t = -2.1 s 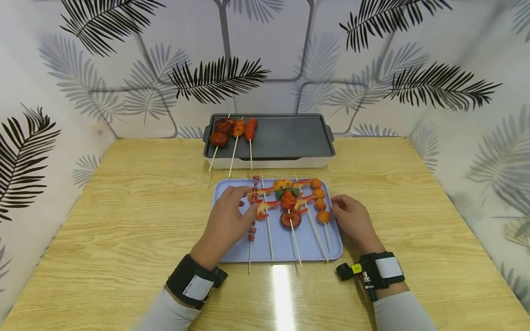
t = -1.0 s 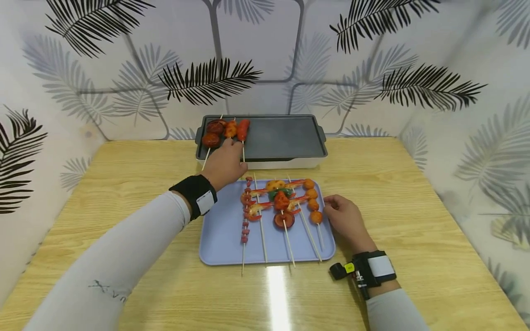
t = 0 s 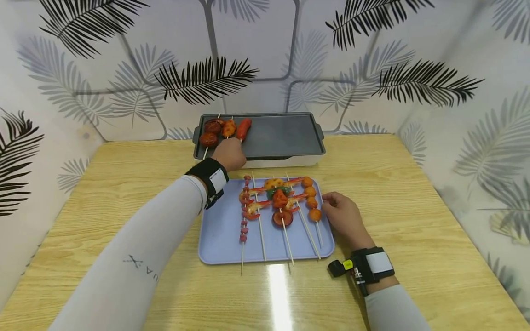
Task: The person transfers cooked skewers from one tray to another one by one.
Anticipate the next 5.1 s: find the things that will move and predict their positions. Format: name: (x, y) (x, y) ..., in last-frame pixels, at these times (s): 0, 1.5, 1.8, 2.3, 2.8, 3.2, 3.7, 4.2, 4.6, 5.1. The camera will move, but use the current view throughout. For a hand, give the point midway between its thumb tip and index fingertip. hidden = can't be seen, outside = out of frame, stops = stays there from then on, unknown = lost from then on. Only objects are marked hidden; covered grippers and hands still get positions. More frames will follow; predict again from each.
red sausage skewer: (243, 130) (255, 115) (256, 118) (250, 131) (243, 150) (237, 161) (235, 180) (230, 192) (233, 199) (233, 200)
left hand: (243, 160) (251, 155) (253, 158) (249, 171) (242, 190) (238, 202) (237, 217) (235, 227) (237, 231) (239, 231)

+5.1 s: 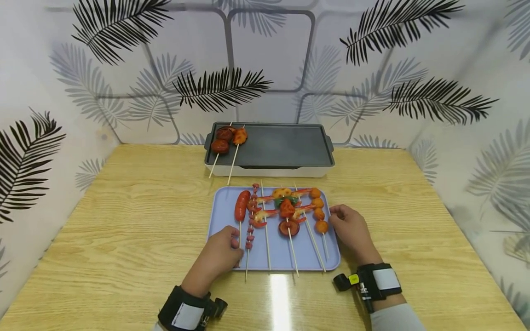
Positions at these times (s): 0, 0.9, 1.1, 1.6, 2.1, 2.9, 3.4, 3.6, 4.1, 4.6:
left hand: (245, 237) (245, 237) (241, 235) (235, 199) (239, 178) (238, 165) (241, 162) (240, 161) (239, 161) (238, 167)

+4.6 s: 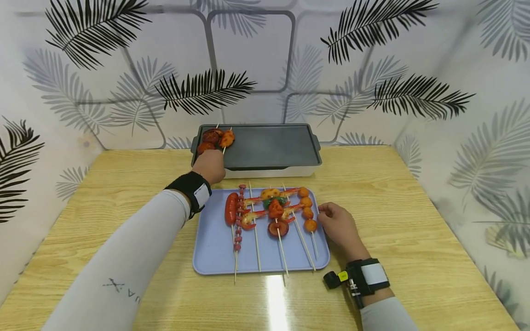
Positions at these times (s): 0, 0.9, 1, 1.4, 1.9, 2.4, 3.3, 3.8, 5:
orange chicken wing skewer: (227, 139) (230, 140) (229, 138) (236, 133) (230, 127) (225, 124) (227, 134) (225, 152) (214, 185)
left hand: (225, 169) (222, 172) (222, 172) (228, 169) (227, 169) (227, 168) (228, 179) (226, 197) (214, 227)

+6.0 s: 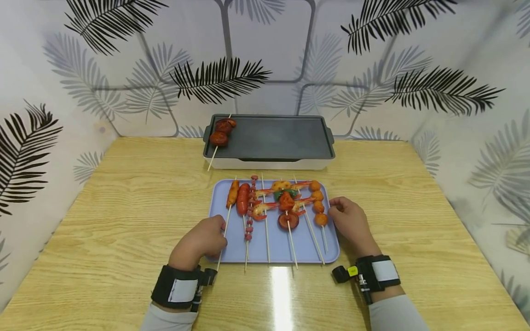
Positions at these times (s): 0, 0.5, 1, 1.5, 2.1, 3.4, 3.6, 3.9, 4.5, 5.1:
left hand: (228, 233) (232, 232) (230, 205) (226, 191) (224, 175) (220, 155) (219, 157) (218, 162) (210, 161) (211, 162)

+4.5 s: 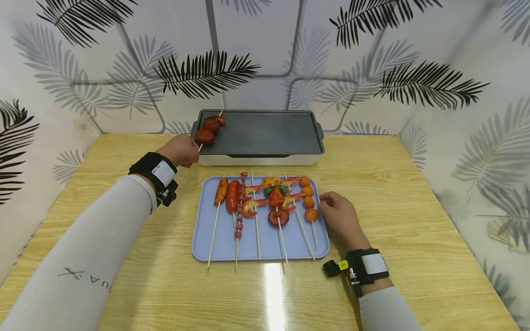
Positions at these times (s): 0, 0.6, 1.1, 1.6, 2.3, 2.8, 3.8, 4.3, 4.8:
brown mushroom skewer: (209, 130) (209, 128) (204, 121) (202, 123) (211, 128) (208, 132) (209, 180) (209, 192) (209, 196)
left hand: (199, 158) (199, 160) (202, 159) (204, 163) (212, 169) (211, 175) (211, 217) (210, 229) (210, 231)

